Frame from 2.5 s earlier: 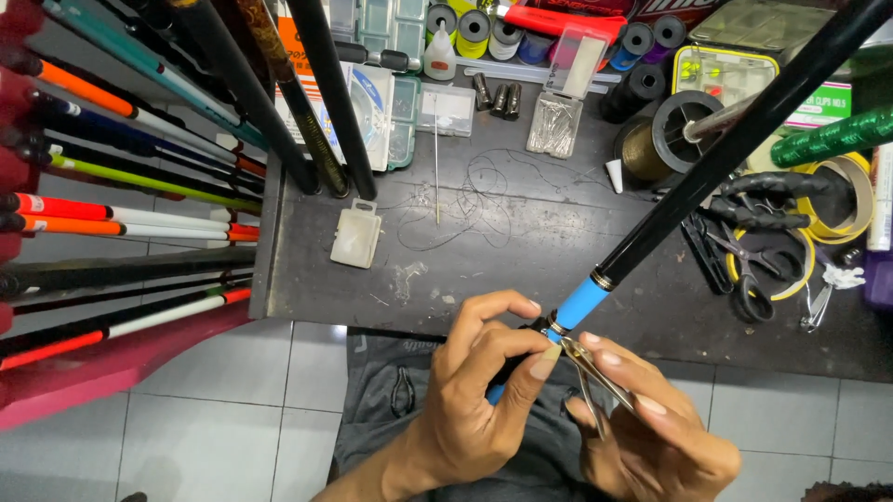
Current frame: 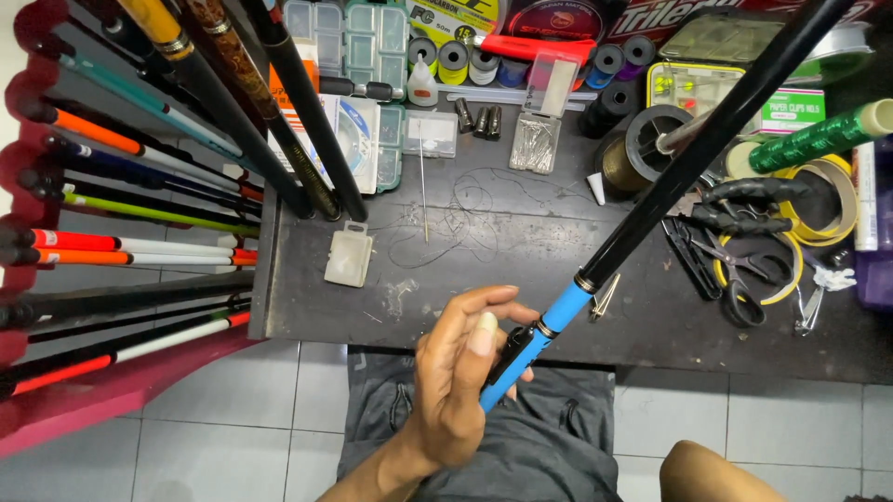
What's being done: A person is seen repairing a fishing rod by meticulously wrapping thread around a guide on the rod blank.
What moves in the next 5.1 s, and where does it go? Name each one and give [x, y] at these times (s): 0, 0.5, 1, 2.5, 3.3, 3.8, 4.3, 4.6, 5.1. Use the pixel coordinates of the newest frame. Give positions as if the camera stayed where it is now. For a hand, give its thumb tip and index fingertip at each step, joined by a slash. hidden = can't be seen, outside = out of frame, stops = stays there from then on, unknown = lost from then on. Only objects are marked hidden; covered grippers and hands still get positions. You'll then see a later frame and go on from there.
black and blue fishing rod: [628, 236] [624, 239] [627, 242] [618, 238] [632, 240] [656, 206] [671, 208] [677, 211] [678, 211]
left hand: [483, 332]/[515, 296] [529, 358]/[536, 312] [540, 351]/[547, 313] [531, 352]/[537, 310] [548, 367]/[545, 317] [562, 336]/[581, 352] [570, 346]/[590, 353] [573, 351]/[597, 349] [574, 360]/[589, 320]

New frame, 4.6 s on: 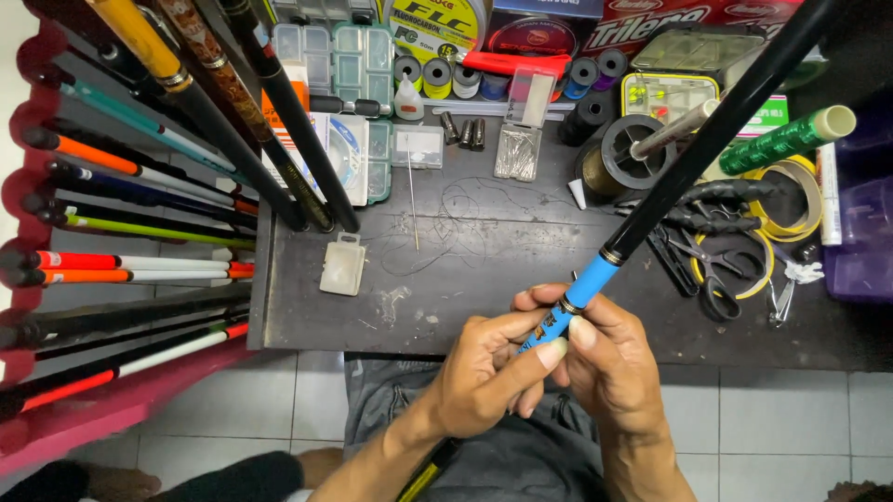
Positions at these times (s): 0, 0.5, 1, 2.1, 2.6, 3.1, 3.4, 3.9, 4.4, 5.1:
black and blue fishing rod: [646, 216] [647, 217] [648, 217] [646, 214] [656, 221] [644, 226] [613, 230] [545, 256] [476, 251] [411, 230]
long thin metal needle: [413, 204] [413, 204] [413, 204] [413, 204] [413, 204] [413, 204] [413, 204] [413, 204] [406, 184] [469, 180]
left hand: [556, 348]/[579, 345] [556, 355]/[570, 319] [557, 361]/[546, 301] [543, 370]/[532, 314] [562, 366]/[529, 308] [550, 392]/[536, 334] [516, 379]/[515, 354] [444, 395]/[449, 372] [405, 393]/[410, 371] [367, 371]/[373, 346]
right hand: [573, 324]/[539, 294] [571, 325]/[543, 282] [573, 325]/[543, 282] [574, 324]/[538, 283] [676, 231]/[633, 227] [657, 212]/[615, 237] [618, 227]/[580, 243] [477, 224]/[472, 227] [390, 203]/[418, 212] [457, 179]/[465, 184]

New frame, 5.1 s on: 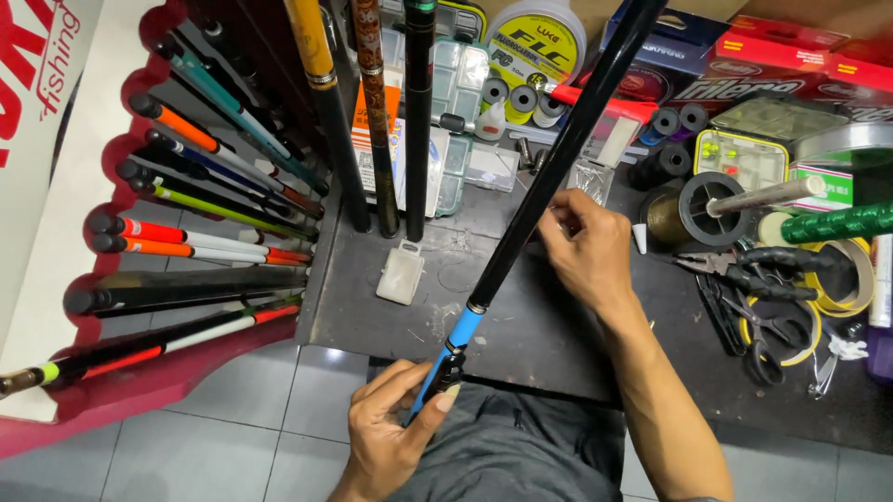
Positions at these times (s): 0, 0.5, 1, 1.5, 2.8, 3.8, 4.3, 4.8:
black and blue fishing rod: [504, 255] [490, 248] [492, 246] [507, 250] [534, 264] [492, 260] [501, 257] [524, 260]
long thin metal needle: [544, 209] [565, 210] [565, 210] [574, 213] [559, 389] [566, 209] [563, 210] [556, 379]
left hand: [448, 392]/[446, 365] [444, 383]/[442, 359] [447, 384]/[446, 358] [458, 392]/[456, 365] [475, 419]/[469, 384] [435, 412]/[445, 392] [439, 410]/[453, 389] [451, 414]/[468, 384]
right hand: [544, 209]/[549, 215] [555, 199]/[556, 207] [554, 200]/[557, 209] [563, 204]/[564, 208] [586, 409]/[595, 404] [554, 204]/[557, 211] [554, 207]/[558, 212] [582, 395]/[587, 389]

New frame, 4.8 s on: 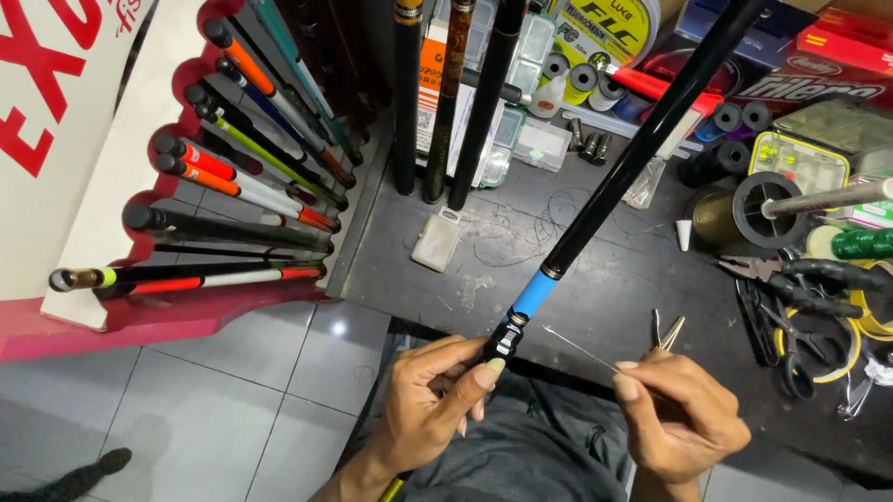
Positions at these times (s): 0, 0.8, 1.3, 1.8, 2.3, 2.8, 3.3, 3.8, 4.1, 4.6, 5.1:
black and blue fishing rod: [585, 226] [585, 226] [563, 224] [555, 222] [571, 220] [569, 222] [569, 221] [567, 223] [554, 224] [542, 221] [556, 225]
long thin metal needle: [593, 357] [574, 353] [623, 224] [612, 191] [613, 219] [567, 363] [567, 362] [585, 359] [616, 219] [611, 191] [623, 207]
left hand: [494, 370]/[509, 346] [493, 371]/[510, 351] [482, 370]/[496, 352] [477, 369]/[491, 353] [494, 371]/[501, 350] [496, 382]/[493, 342] [493, 384]/[490, 343] [488, 382]/[496, 348] [491, 392]/[479, 341] [482, 384]/[474, 340] [489, 389]/[486, 345]
right hand: [623, 373]/[628, 367] [605, 371]/[614, 364] [636, 232]/[635, 236] [606, 183]/[606, 190] [636, 237]/[639, 241] [603, 384]/[615, 378] [600, 381]/[614, 377] [617, 376]/[626, 373] [636, 232]/[638, 238] [604, 181]/[608, 188] [619, 203]/[621, 210]

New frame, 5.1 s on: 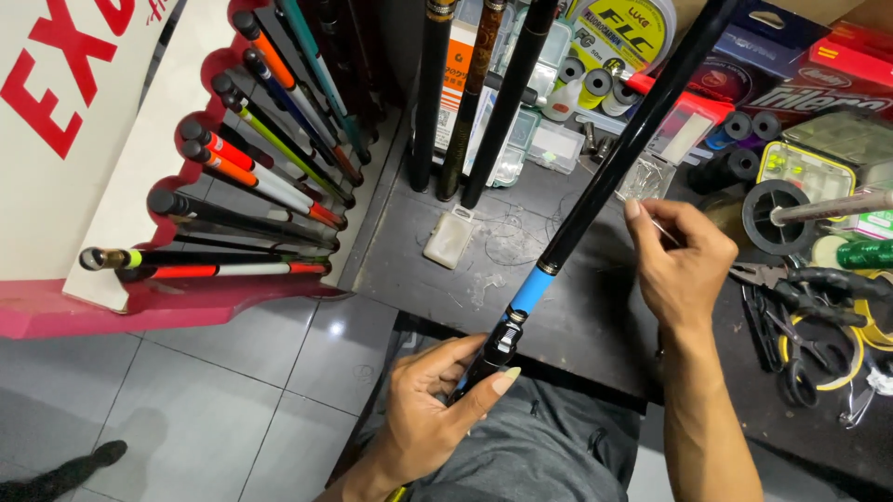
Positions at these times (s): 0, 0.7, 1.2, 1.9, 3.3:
black and blue fishing rod: [576, 220] [612, 230] [609, 230] [612, 236] [569, 246]
long thin metal needle: [638, 208] [594, 365] [589, 362] [665, 324] hidden
left hand: [507, 379]/[503, 337] [525, 385]/[528, 347] [523, 383]/[529, 348] [527, 394]/[515, 352] [481, 390]/[514, 360]
right hand: [634, 203]/[636, 211] [625, 384]/[635, 382] [617, 378]/[631, 375] [672, 332]/[676, 332] [627, 183]/[630, 200]

